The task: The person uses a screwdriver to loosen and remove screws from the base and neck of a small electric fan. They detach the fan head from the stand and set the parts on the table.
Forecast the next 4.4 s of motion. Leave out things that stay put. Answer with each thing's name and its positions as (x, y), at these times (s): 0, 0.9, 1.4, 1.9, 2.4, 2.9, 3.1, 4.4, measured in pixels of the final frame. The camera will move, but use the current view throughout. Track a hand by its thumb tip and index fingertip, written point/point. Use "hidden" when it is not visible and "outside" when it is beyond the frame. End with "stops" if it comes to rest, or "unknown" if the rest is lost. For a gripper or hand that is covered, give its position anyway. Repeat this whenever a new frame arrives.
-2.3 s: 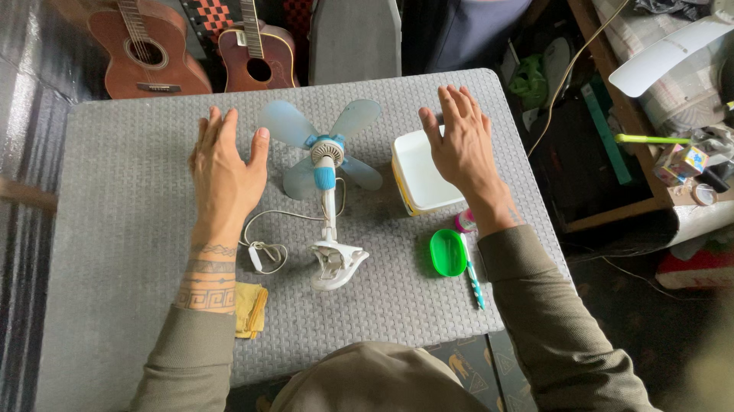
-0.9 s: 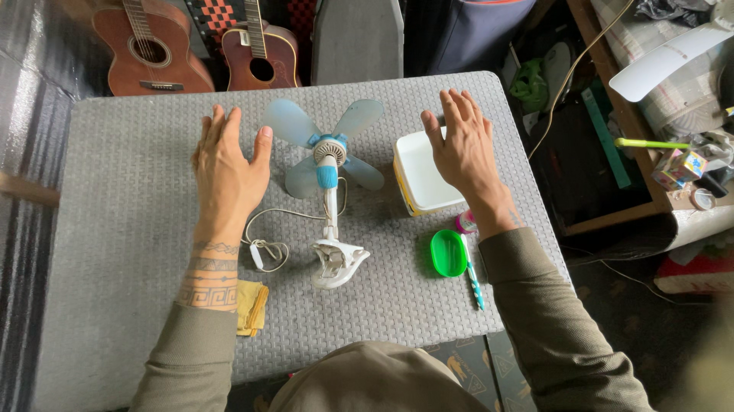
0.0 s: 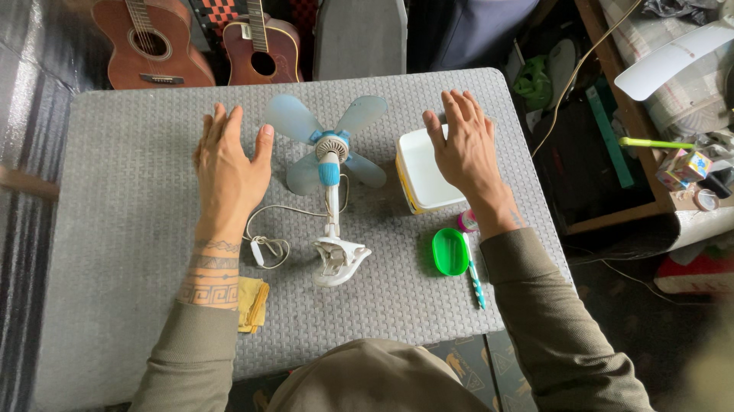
small blue and white clip fan: (329, 171) (329, 171) (329, 171) (330, 180) (338, 202) (356, 209) (355, 209) (349, 151)
left hand: (268, 130)/(237, 109) (284, 166)/(270, 158) (328, 271)/(316, 245) (328, 267)/(320, 249) (352, 239)/(343, 235) (364, 245)/(360, 243) (363, 245)/(361, 244) (361, 183)/(367, 174)
right hand: (428, 115)/(446, 94) (408, 150)/(419, 126) (354, 228)/(363, 224) (330, 228)/(339, 236) (342, 250)/(345, 246) (351, 263)/(363, 259) (368, 264)/(374, 256) (485, 241)/(502, 232)

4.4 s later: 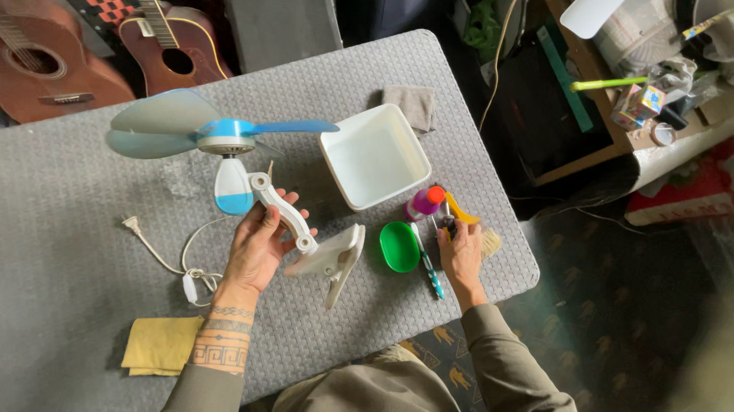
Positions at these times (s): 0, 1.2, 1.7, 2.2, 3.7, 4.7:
small blue and white clip fan: (234, 185) (143, 211) (123, 211) (124, 207) (135, 205) (102, 211)
black and yellow screwdriver: (448, 224) (324, 293) (262, 287) (293, 264) (286, 262) (238, 275)
left hand: (272, 210)/(283, 193) (212, 229)/(227, 198) (197, 224)/(213, 194) (204, 220)/(210, 193) (216, 219)/(218, 193) (190, 218)/(198, 190)
right hand: (439, 232)/(456, 220) (334, 304)/(344, 264) (273, 296)/(277, 259) (298, 270)/(310, 237) (277, 267)/(291, 246) (259, 286)/(237, 238)

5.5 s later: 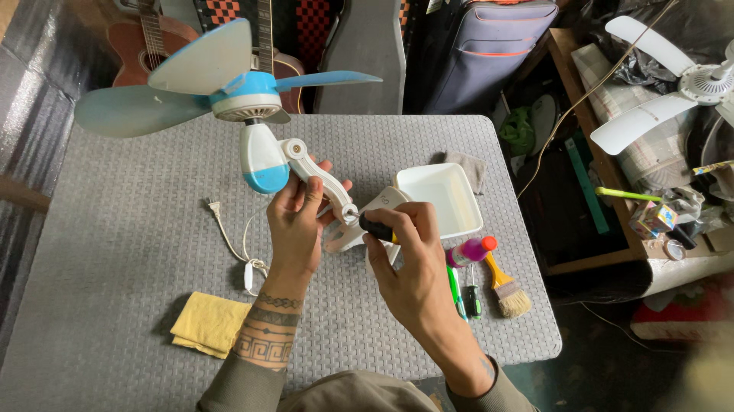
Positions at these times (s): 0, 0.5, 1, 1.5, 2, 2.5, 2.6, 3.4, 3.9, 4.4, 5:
black and yellow screwdriver: (376, 227) (381, 220) (376, 224) (378, 212) (377, 212) (376, 212) (372, 214) (378, 218) (377, 213) (383, 211) (382, 215)
right hand: (366, 239)/(371, 214) (378, 221)/(386, 189) (365, 242)/(377, 197) (375, 231)/(401, 198) (379, 227)/(400, 205) (379, 230)/(392, 214) (374, 234)/(388, 216) (381, 233)/(399, 209) (390, 235)/(394, 211) (393, 232)/(401, 209) (384, 229)/(400, 217)

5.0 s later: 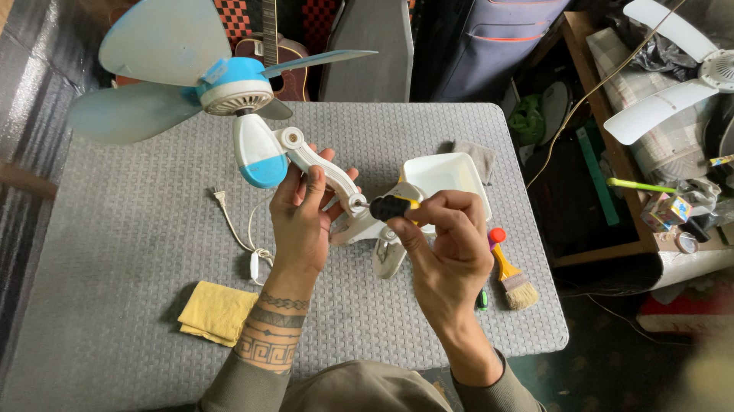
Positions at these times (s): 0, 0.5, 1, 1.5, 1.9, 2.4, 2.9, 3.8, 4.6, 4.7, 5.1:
small blue and white clip fan: (260, 150) (258, 151) (262, 150) (262, 151) (261, 151) (262, 150) (261, 150) (246, 155) (252, 178) stops
left hand: (315, 169)/(313, 146) (314, 170)/(312, 146) (316, 170)/(316, 147) (318, 172)/(316, 149) (317, 172)/(315, 148) (317, 172)/(315, 147) (319, 172)/(317, 148) (316, 170)/(300, 138) (314, 185)/(291, 150) (313, 183)/(289, 148) (315, 183)/(304, 155)
right hand: (391, 221)/(408, 209) (401, 224)/(424, 198) (385, 232)/(401, 209) (388, 223)/(407, 209) (383, 225)/(402, 206) (386, 224)/(408, 196) (402, 224)/(413, 207) (413, 218)/(419, 194) (389, 224)/(415, 186) (385, 228)/(408, 187) (384, 223)/(413, 179)

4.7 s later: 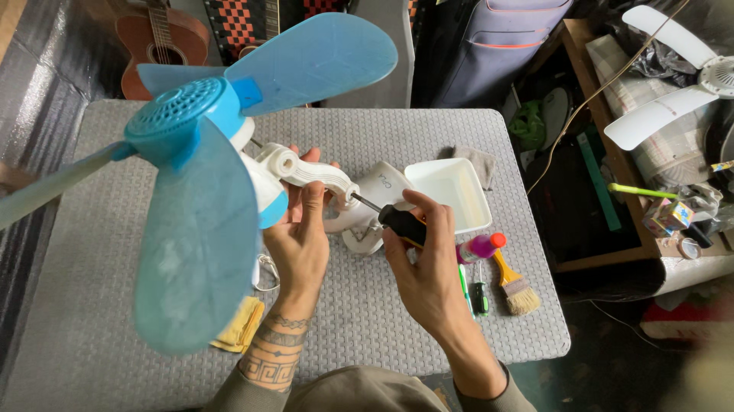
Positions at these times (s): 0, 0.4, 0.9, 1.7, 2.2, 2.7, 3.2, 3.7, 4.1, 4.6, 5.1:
small blue and white clip fan: (255, 183) (253, 181) (271, 182) (285, 177) (282, 177) (278, 179) (273, 179) (274, 179) (272, 180) stops
black and yellow screwdriver: (399, 222) (399, 222) (394, 223) (414, 221) (410, 219) (404, 222) (401, 219) (404, 217) (402, 221) stops
left hand: (315, 186)/(291, 151) (317, 186)/(306, 159) (324, 190)/(319, 167) (339, 187)/(334, 163) (336, 186)/(330, 164) (333, 186)/(327, 163) (329, 184)/(322, 161) (331, 186)/(324, 163) (328, 187)/(320, 162) stops
right hand: (386, 232)/(409, 191) (385, 226)/(414, 183) (382, 225)/(408, 182) (399, 216)/(429, 180) (394, 218)/(427, 178) (391, 225)/(422, 178) (390, 227)/(420, 183) (389, 219)/(416, 184) (384, 223)/(426, 179) (396, 243)/(408, 195) (389, 236)/(405, 206)

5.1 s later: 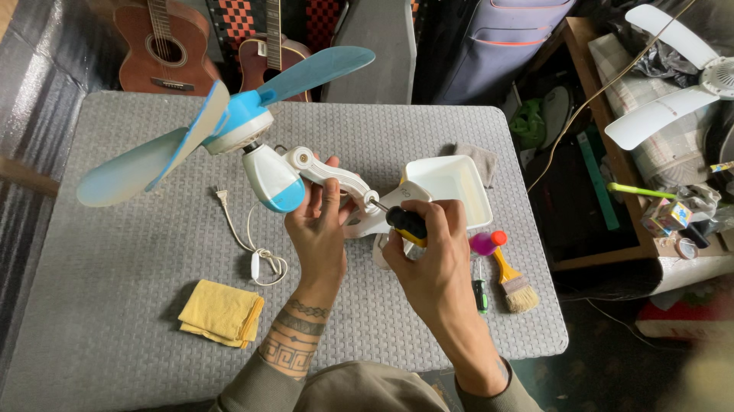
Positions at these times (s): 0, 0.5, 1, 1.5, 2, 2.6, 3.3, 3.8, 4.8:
black and yellow screwdriver: (405, 222) (414, 212) (414, 212) (410, 219) (411, 215) (412, 211) (417, 216) stops
right hand: (393, 234)/(410, 203) (400, 219)/(420, 191) (403, 214)/(430, 180) (393, 222)/(426, 175) (390, 217)/(436, 177) (399, 216)/(436, 171) (408, 206)/(442, 171) (408, 212)/(440, 174) (406, 208)/(448, 170)

